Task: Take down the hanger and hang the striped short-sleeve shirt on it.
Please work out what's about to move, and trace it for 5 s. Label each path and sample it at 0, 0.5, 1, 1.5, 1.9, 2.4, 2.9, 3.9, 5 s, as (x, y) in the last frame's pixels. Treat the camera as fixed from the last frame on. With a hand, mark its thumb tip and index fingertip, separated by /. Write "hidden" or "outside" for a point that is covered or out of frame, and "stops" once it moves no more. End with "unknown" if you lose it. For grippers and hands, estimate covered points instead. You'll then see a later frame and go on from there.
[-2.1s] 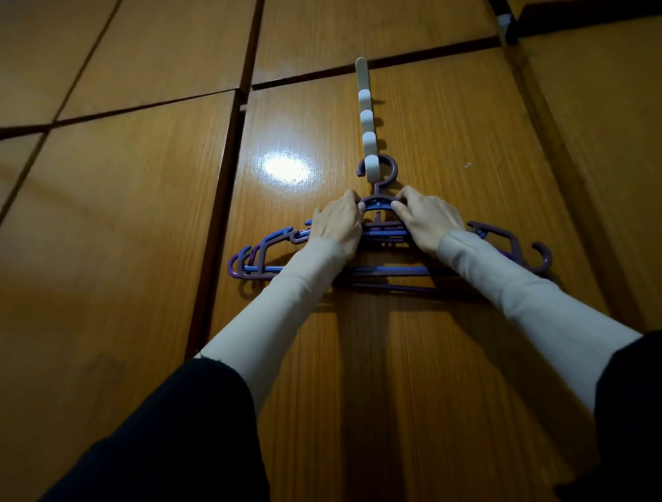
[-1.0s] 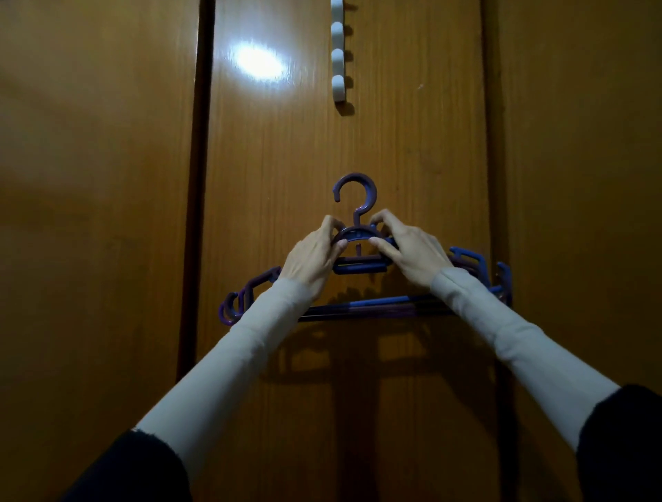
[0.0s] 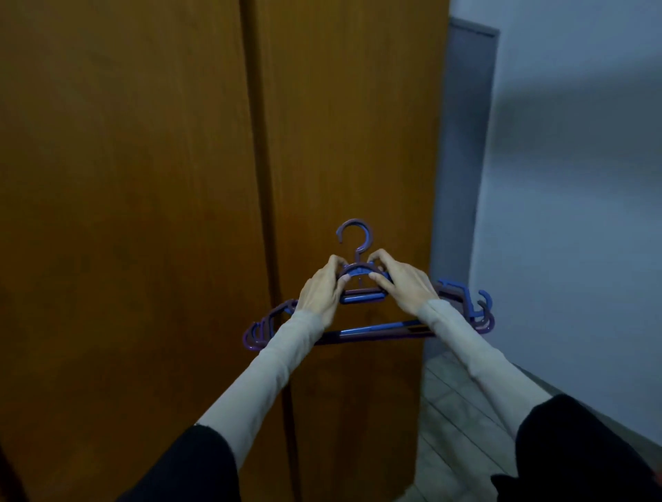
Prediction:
bunch of blue and purple plastic hangers: (362, 295) (511, 340) outside outside outside outside outside outside outside
left hand: (351, 272)/(347, 268) (498, 311)/(498, 306) outside outside outside outside outside outside outside
right hand: (367, 270)/(367, 261) (526, 319)/(528, 316) outside outside outside outside outside outside outside

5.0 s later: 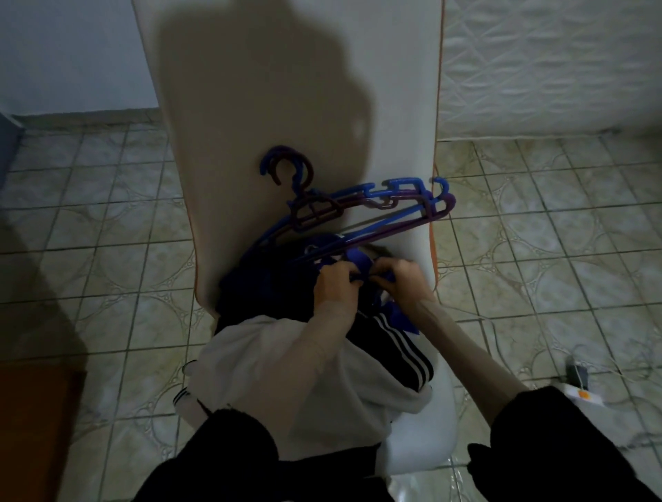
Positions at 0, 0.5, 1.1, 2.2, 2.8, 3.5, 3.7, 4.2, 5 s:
blue and white striped polo shirt: (374, 290) (378, 267) (369, 211) hidden hidden hidden hidden hidden hidden
left hand: (359, 279)/(363, 274) (346, 216)/(349, 212) (305, 32)/(322, 26) unknown
right hand: (373, 277)/(369, 273) (364, 213)/(368, 212) (360, 109)/(359, 76) unknown

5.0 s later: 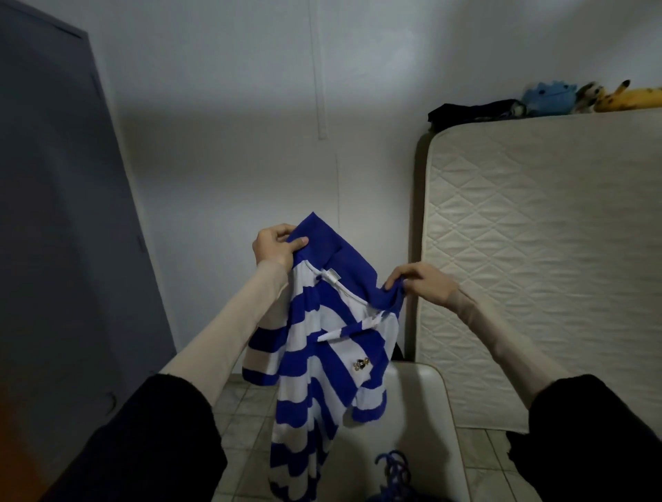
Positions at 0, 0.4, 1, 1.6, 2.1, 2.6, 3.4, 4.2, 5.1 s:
dark purple plastic hanger: hidden hidden hidden hidden hidden (409, 499) (396, 480) (404, 360) (379, 308)
blue and white striped polo shirt: (321, 347) (324, 348) (329, 363) (320, 411) (328, 459) (331, 478) (316, 468) (296, 363) (272, 374)
left hand: (307, 239)/(302, 231) (302, 246)/(297, 238) (315, 267)/(311, 259) (317, 334)/(314, 329) (325, 392)/(319, 386) (325, 415)/(322, 409) (312, 402)/(307, 394) (285, 282)/(282, 278) (264, 278)/(261, 275)
right hand: (405, 287)/(386, 291) (404, 295)/(405, 280) (399, 315)/(403, 309) (388, 373)/(385, 363) (397, 459)/(395, 454) (409, 495)/(411, 495) (388, 465)/(388, 466) (408, 336)/(408, 334) (397, 287)/(384, 290)

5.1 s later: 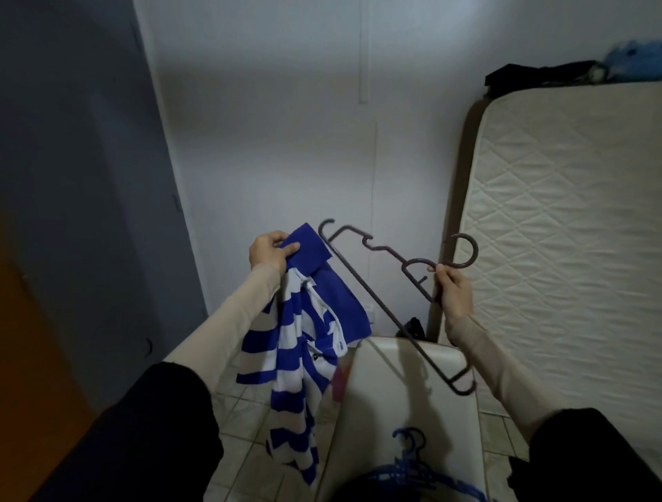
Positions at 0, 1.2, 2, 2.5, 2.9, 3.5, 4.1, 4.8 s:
dark purple plastic hanger: (416, 287) (376, 259) (362, 259) (373, 261) (372, 272) (378, 286) (380, 318) (394, 315)
blue and white striped polo shirt: (300, 342) (319, 315) (314, 326) (308, 326) (308, 330) (317, 349) (348, 371) (394, 385)
left hand: (298, 244)/(295, 241) (303, 189)/(303, 185) (245, 200)/(242, 199) (244, 204)/(242, 202) (254, 207)/(252, 205) (253, 220)/(247, 218) (306, 250)/(307, 247) (355, 299)/(347, 301)
right hand: (438, 266)/(423, 268) (394, 245)/(396, 244) (381, 247)/(375, 248) (391, 251)/(388, 249) (388, 265)/(388, 260) (393, 274)/(391, 275) (386, 305)/(383, 305) (387, 298)/(387, 295)

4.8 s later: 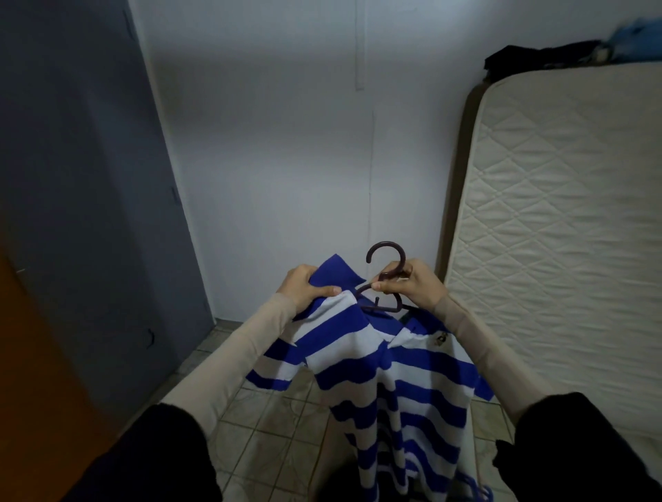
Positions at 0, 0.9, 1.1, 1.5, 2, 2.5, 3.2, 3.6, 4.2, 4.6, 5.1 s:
dark purple plastic hanger: (379, 303) (380, 309) (377, 311) (371, 318) (352, 322) (346, 313) (356, 298) (370, 300) (375, 308) (379, 332) (399, 341)
blue and white striped polo shirt: (378, 373) (372, 386) (369, 388) (362, 388) (347, 394) (349, 388) (353, 373) (366, 394) (373, 403) (373, 412) (392, 413)
left hand: (340, 288)/(332, 289) (351, 298)/(342, 281) (353, 293)/(351, 283) (354, 304)/(354, 299) (338, 308)/(338, 299) (328, 311)/(325, 300) (344, 289)/(343, 278) (335, 277)/(333, 271) (351, 306)/(346, 286) (354, 333)/(348, 317) (371, 339)/(363, 331)
right hand: (372, 287)/(371, 283) (371, 289)/(370, 285) (369, 291)/(368, 289) (364, 304)/(360, 294) (379, 315)/(392, 336) (400, 282)/(400, 283) (376, 303)/(374, 283) (391, 304)/(393, 303) (398, 314)/(402, 307) (402, 340)/(403, 332) (418, 350)/(420, 341)

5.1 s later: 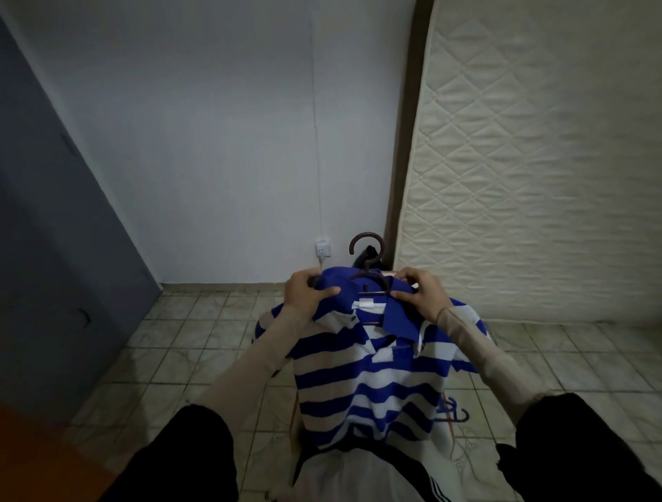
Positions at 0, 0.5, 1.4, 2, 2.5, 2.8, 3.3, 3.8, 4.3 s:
dark purple plastic hanger: (370, 288) (368, 253) (366, 264) stops
blue and white striped polo shirt: (370, 362) (376, 325) (372, 324) (374, 330) (373, 332) (374, 333) (371, 330) stops
left hand: (340, 290)/(330, 282) (341, 255)/(332, 250) (345, 264)/(337, 250) (342, 272)/(343, 266) (351, 323)/(352, 317) (359, 298)/(360, 293) (360, 289)/(362, 289) (362, 289)/(363, 289) (368, 289)/(369, 289)
right hand: (391, 294)/(392, 285) (386, 256)/(386, 249) (384, 265)/(385, 257) (394, 268)/(387, 267) (397, 300)/(396, 298) (382, 300)/(393, 304) (390, 302)/(393, 300) (381, 296)/(384, 296) (377, 296)/(381, 296)

